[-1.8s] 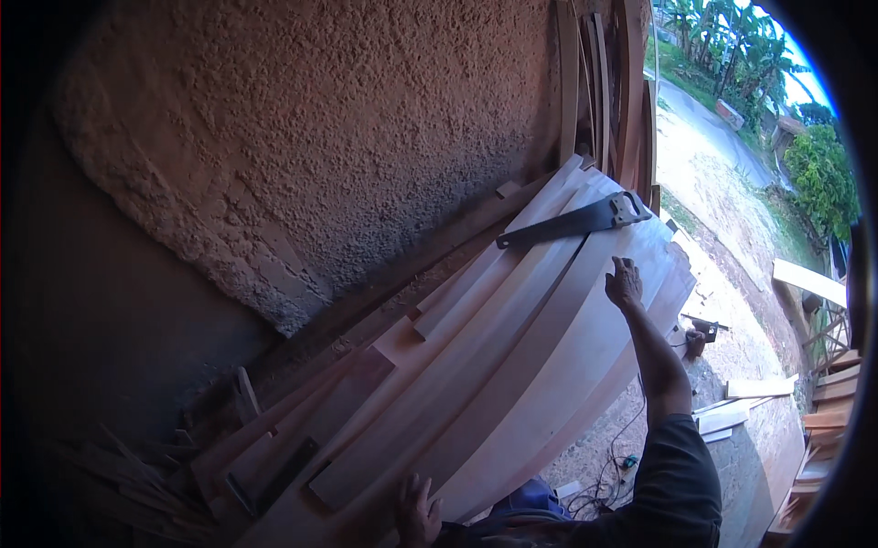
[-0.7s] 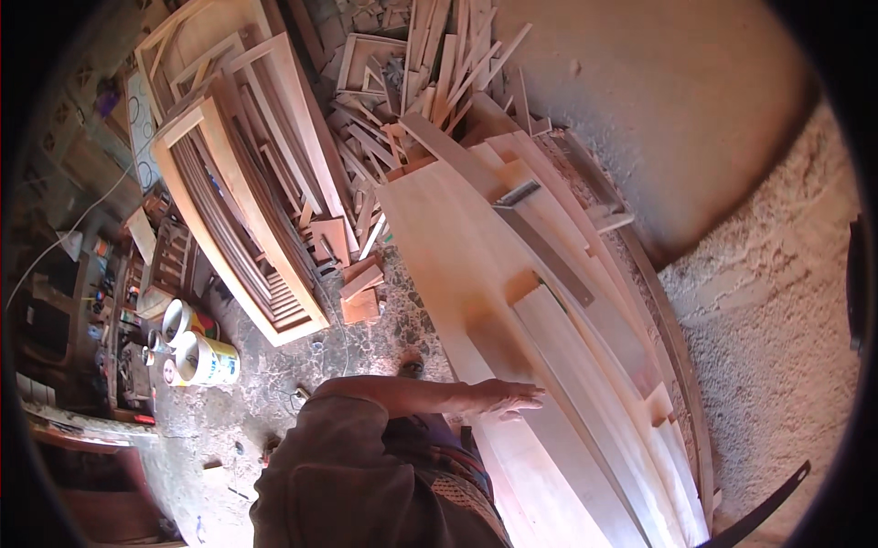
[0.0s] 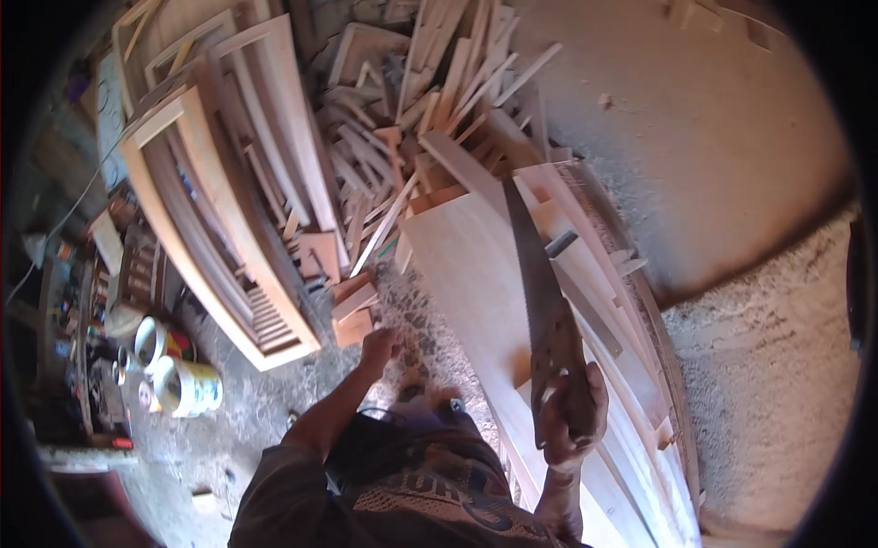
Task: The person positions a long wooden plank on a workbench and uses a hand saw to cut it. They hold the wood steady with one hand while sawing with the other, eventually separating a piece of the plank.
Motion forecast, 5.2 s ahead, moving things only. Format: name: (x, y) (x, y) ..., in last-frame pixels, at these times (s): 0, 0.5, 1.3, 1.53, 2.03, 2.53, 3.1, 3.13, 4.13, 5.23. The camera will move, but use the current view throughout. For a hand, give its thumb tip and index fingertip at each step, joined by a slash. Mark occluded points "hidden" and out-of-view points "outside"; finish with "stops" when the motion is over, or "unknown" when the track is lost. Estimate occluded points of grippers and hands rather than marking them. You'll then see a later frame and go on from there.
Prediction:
hand saw with wooden handle: (546, 312) (458, 259) (434, 240) (431, 240) (429, 238) (426, 233) (423, 227) (424, 230) (418, 225) (442, 260)
left hand: (398, 328)/(403, 333) (394, 253)/(398, 256) (413, 230)/(410, 235) stops
right hand: (545, 411)/(594, 366) (489, 313)/(504, 286) (460, 288)/(471, 256) (453, 279)/(469, 264) (450, 270)/(466, 259) (448, 264)/(463, 253) (444, 252)/(450, 241) (449, 259)/(455, 246) (441, 251)/(447, 238) (463, 291)/(465, 271)

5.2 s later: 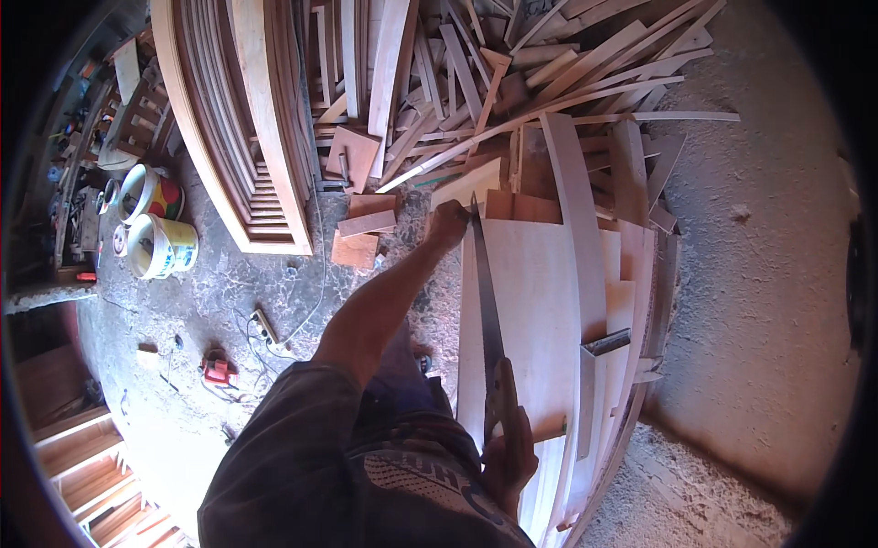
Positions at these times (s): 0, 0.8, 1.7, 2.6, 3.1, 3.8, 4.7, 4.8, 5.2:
hand saw with wooden handle: (492, 336) (483, 225) (478, 221) (479, 219) (485, 227) (491, 313) (480, 235) (491, 331) (483, 231)
left hand: (467, 213)/(466, 215) (470, 209)/(466, 211) (464, 208)/(462, 209) (508, 268)/(506, 251) (505, 279)/(507, 259) (504, 358)/(510, 344) (502, 288)/(508, 273) (508, 372)/(514, 365) (501, 288)/(509, 271)
right hand: (495, 397)/(510, 369) (492, 289)/(503, 270) (483, 269)/(502, 245) (490, 280)/(506, 254) (488, 290)/(511, 263) (488, 392)/(513, 361) (488, 309)/(509, 280) (487, 417)/(514, 389) (485, 301)/(506, 273)

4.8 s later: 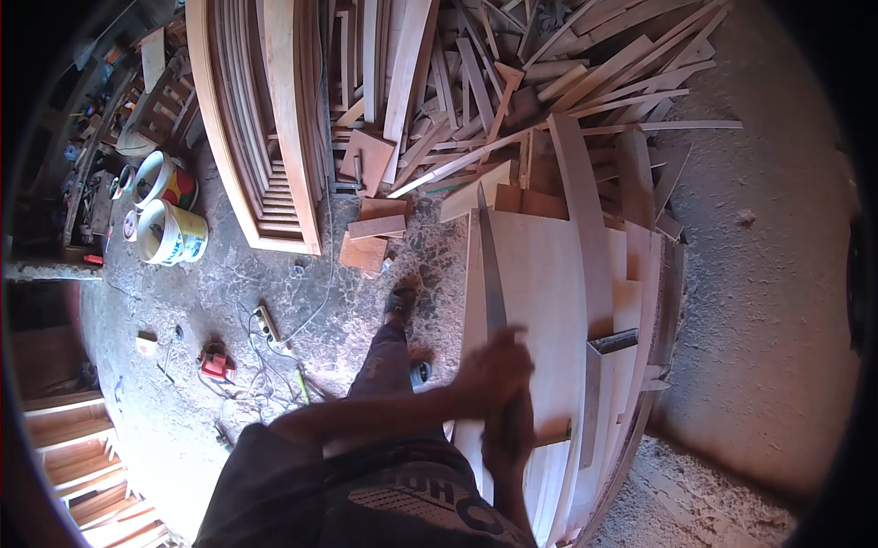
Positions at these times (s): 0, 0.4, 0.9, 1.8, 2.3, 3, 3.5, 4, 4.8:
hand saw with wooden handle: (498, 318) (493, 217) (492, 202) (491, 215) (487, 228) (489, 249) (489, 235) (486, 213) (498, 297)
left hand: (514, 363)/(520, 354) (509, 276)/(517, 259) (510, 257)/(514, 241) (507, 274)/(512, 262) (508, 281)/(514, 273) (508, 305)/(511, 299) (505, 287)/(509, 281) (511, 267)/(512, 257) (519, 331)/(523, 326)
right hand: (490, 408)/(520, 379) (493, 286)/(515, 260) (491, 270)/(513, 247) (488, 295)/(511, 270) (492, 302)/(515, 278) (487, 337)/(513, 308) (488, 327)/(510, 298) (492, 296)/(512, 272) (494, 368)/(527, 332)

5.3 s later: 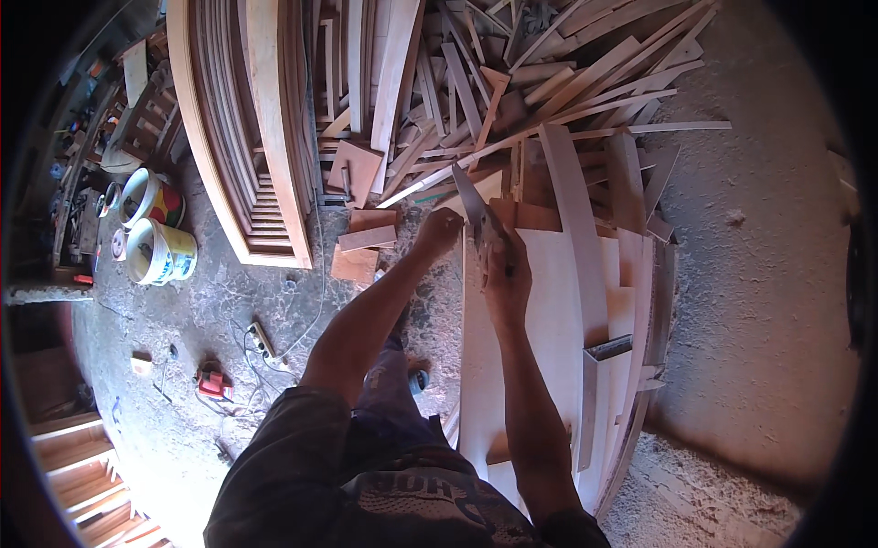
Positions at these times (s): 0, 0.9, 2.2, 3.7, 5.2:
hand saw with wooden handle: (481, 222) (485, 239) (487, 231) (488, 232) (491, 259)
left hand: (468, 222)/(463, 223) (471, 220)/(462, 237) (501, 277)/(507, 259) (504, 287)/(505, 282) (502, 298)/(500, 293)
right hand: (493, 247)/(506, 229) (489, 295)/(502, 270) (492, 296)/(507, 273) (487, 315)/(503, 289) (485, 334)/(503, 307)

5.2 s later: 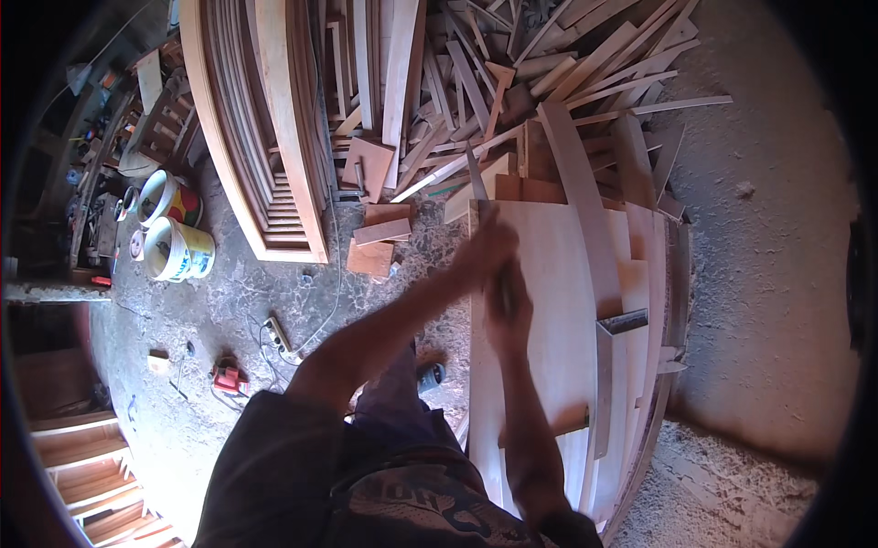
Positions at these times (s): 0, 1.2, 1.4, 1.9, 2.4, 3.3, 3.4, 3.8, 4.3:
hand saw with wooden handle: (488, 226) (488, 244) (490, 332) (493, 335) (488, 337) (490, 320) (490, 343) (491, 315) (491, 310)
left hand: (503, 266)/(500, 261) (504, 294)/(502, 291) (513, 401)/(513, 396) (513, 389)/(513, 385) (514, 394)/(516, 388) (518, 400)/(519, 394) (516, 409)/(517, 404) (518, 393)/(518, 388) (518, 378)/(516, 376)
right hand: (486, 300)/(503, 273) (488, 321)/(509, 292) (488, 416)/(503, 389) (488, 424)/(512, 393) (499, 425)/(509, 394) (491, 420)/(513, 383) (513, 435)/(509, 401) (490, 429)/(521, 394) (493, 415)/(516, 380)

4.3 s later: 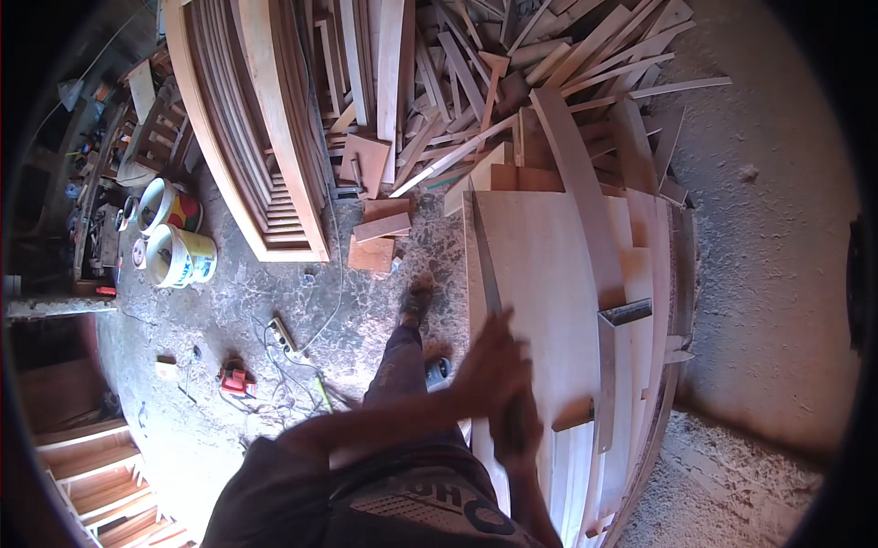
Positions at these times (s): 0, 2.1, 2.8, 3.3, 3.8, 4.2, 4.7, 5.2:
hand saw with wooden handle: (494, 304) (494, 330) (478, 251) (481, 265) (485, 283) (488, 349) stops
left hand: (522, 376)/(520, 373) (518, 394)/(518, 387) (507, 302)/(506, 300) (500, 314)/(502, 311) (507, 331)/(505, 327) (517, 415)/(515, 409) (517, 416)/(519, 410) (516, 410)/(517, 402)
right hand: (496, 414)/(520, 378) (491, 427)/(516, 391) (494, 332)/(507, 300) (480, 348)/(492, 321) (483, 355)/(501, 324) (492, 441)/(508, 408) (487, 438)/(512, 407) (487, 433)/(518, 395)

